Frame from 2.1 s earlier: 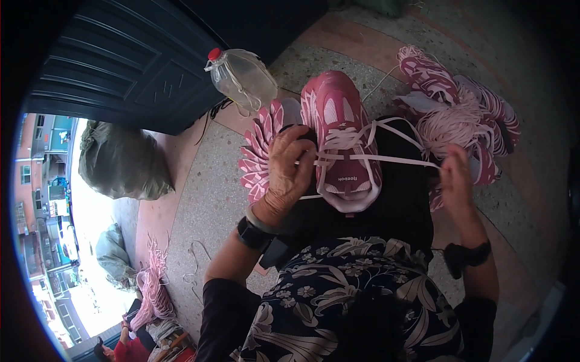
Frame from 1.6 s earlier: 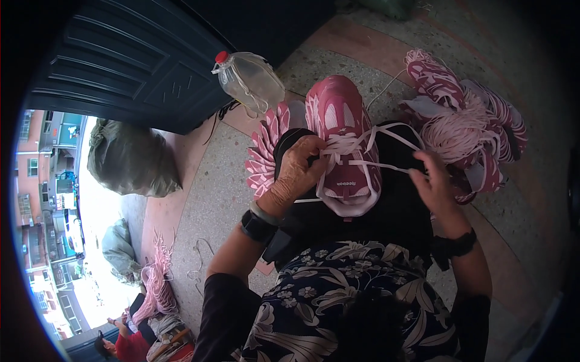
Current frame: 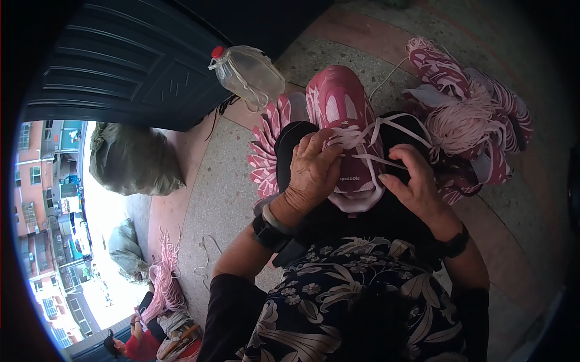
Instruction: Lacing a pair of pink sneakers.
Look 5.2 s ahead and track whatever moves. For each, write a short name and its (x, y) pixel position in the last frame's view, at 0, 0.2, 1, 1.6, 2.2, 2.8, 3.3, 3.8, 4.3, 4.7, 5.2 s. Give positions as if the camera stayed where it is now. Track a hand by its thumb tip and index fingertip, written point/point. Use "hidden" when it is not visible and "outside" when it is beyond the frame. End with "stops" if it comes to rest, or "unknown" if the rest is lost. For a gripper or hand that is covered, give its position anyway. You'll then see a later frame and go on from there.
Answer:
pale pink flat shoelace: (349, 138) (348, 139) (348, 139) (346, 139) (360, 138) (367, 129) (367, 131) (375, 129) (369, 129) (357, 143) (350, 136)
left hand: (334, 160)/(339, 149) (331, 164)/(334, 156) (336, 157)/(331, 155) (297, 152)/(293, 148) (358, 151)/(359, 143) (369, 150)/(368, 143) (365, 149)/(368, 143) (371, 148)/(375, 141) (364, 150)/(365, 145) (346, 160)/(349, 155) (329, 169)/(329, 164)
right hand: (386, 175)/(396, 154) (377, 176)/(385, 155) (380, 150)/(390, 157) (414, 175)/(423, 187) (372, 164)/(377, 134) (385, 153)/(375, 138) (405, 156)/(367, 112) outside (472, 286)/(446, 256) (372, 190)/(385, 165) (378, 164)/(383, 150)

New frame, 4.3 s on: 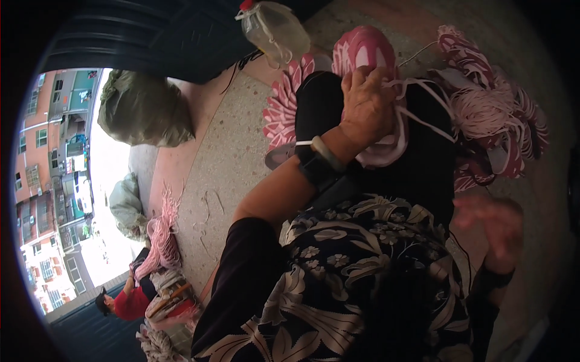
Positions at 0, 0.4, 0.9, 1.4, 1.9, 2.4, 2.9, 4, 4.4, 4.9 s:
pink Reebok sneaker upper: (373, 89) (375, 91) (375, 91) (376, 90) (375, 93) (377, 89) (380, 91) (387, 88) (373, 97) (382, 91)
pale pink flat shoelace: (395, 86) (383, 95) (375, 91) (370, 96) (375, 94) (378, 89) (381, 89) (387, 86) (373, 95) (383, 88)
left hand: (388, 106)/(390, 101) (370, 111)/(373, 106) (351, 118)/(352, 113) (224, 153)/(222, 152) (356, 110)/(349, 101) (358, 120)/(352, 121) (264, 158)/(262, 163) (354, 94)/(358, 96) (344, 111)/(345, 109) (365, 118)/(366, 105)
right hand: (493, 252)/(469, 214) (394, 142)/(409, 119) (399, 124)/(406, 110) (411, 115)/(419, 94) (408, 97)/(401, 82) (428, 91)/(425, 86) (409, 108)/(407, 99) unknown

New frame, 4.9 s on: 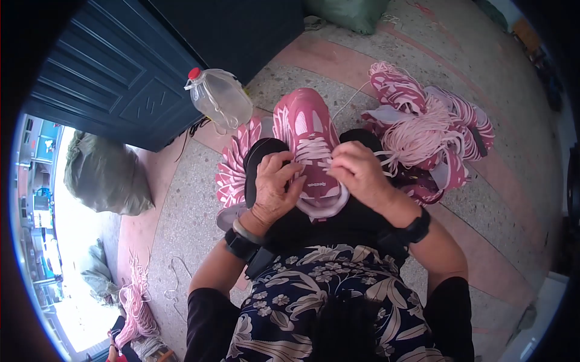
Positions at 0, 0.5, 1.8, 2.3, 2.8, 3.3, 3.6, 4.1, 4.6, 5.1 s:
left hand: (301, 179)/(300, 168) (300, 178)/(302, 165) (304, 174)/(304, 165) (285, 167)/(282, 166) (249, 179)/(245, 162) (197, 177)/(198, 171) (174, 196)/(174, 191) (143, 206)/(144, 203) (226, 210)/(228, 212) (283, 148)/(287, 160)
right hand: (333, 172)/(339, 166) (324, 170)/(328, 165) (322, 168)/(322, 164) (330, 177)/(334, 168) (375, 135)/(372, 130) (331, 158)/(332, 149) (344, 174)/(348, 160) (455, 152)/(451, 143) (388, 166)/(387, 174) (336, 143)/(332, 154)

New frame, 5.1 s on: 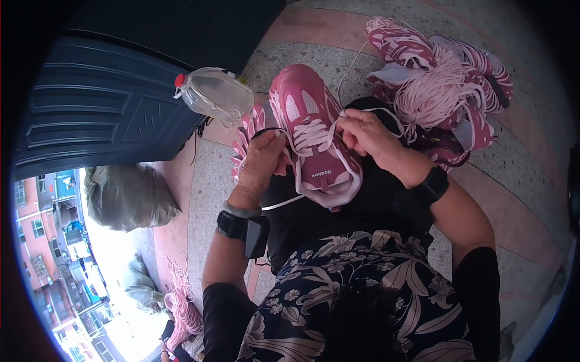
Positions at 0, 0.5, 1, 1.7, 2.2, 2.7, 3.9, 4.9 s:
pale pink flat shoelace: (312, 136) (312, 136) (313, 136) (315, 136) (320, 133) (328, 129) (324, 129) (322, 131)
left hand: (283, 136)/(290, 148) (281, 152)/(285, 157) (283, 157)/(285, 156) (282, 156)/(282, 154) (289, 153)/(288, 148) (306, 151)/(304, 145) (310, 168)/(301, 149) (280, 138)/(274, 126)
right hand: (338, 119)/(338, 132) (349, 127)/(342, 124) (349, 139)/(348, 135) (352, 140)/(352, 137) (348, 149)/(355, 137) (360, 160)/(373, 150) (323, 168)/(325, 166) (380, 164)/(373, 141)

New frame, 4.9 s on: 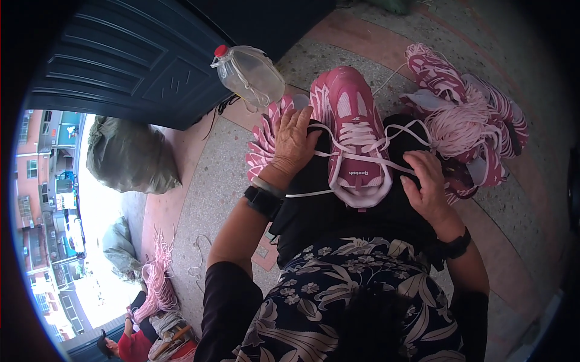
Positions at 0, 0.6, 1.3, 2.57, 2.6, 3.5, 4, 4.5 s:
pale pink flat shoelace: (357, 136) (358, 137) (353, 138) (364, 145) (359, 143) (348, 139) (355, 139) (356, 141)
left hand: (316, 132)/(313, 118) (290, 147)/(293, 153) (335, 163)/(331, 148) (354, 162)/(352, 155) (348, 165)/(346, 158) (321, 169)/(321, 156) (295, 223)/(301, 220) (274, 232)/(275, 228)
right hand: (408, 178)/(408, 155) (396, 179)/(396, 171) (447, 197)/(450, 193) (373, 167)/(378, 144) (372, 170)/(380, 145) (372, 145)/(375, 146) (381, 157)/(382, 151) (449, 196)/(450, 191)

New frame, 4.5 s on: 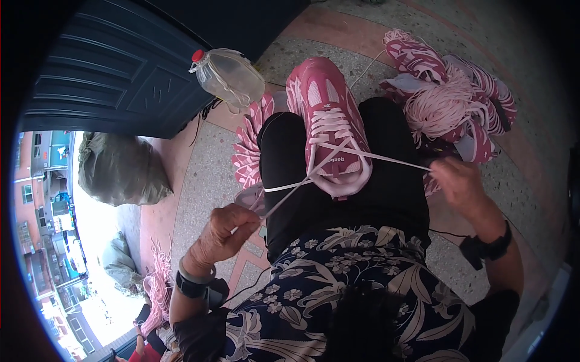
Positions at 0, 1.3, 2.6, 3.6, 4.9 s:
left hand: (257, 228)/(258, 224) (291, 138)/(299, 141) (311, 148)/(315, 150) (321, 164)/(313, 141) (291, 138)/(294, 122)
right hand: (436, 173)/(437, 168) (366, 130)/(365, 129) (364, 153)/(369, 135) (328, 152)/(327, 147) (362, 178)/(375, 154)

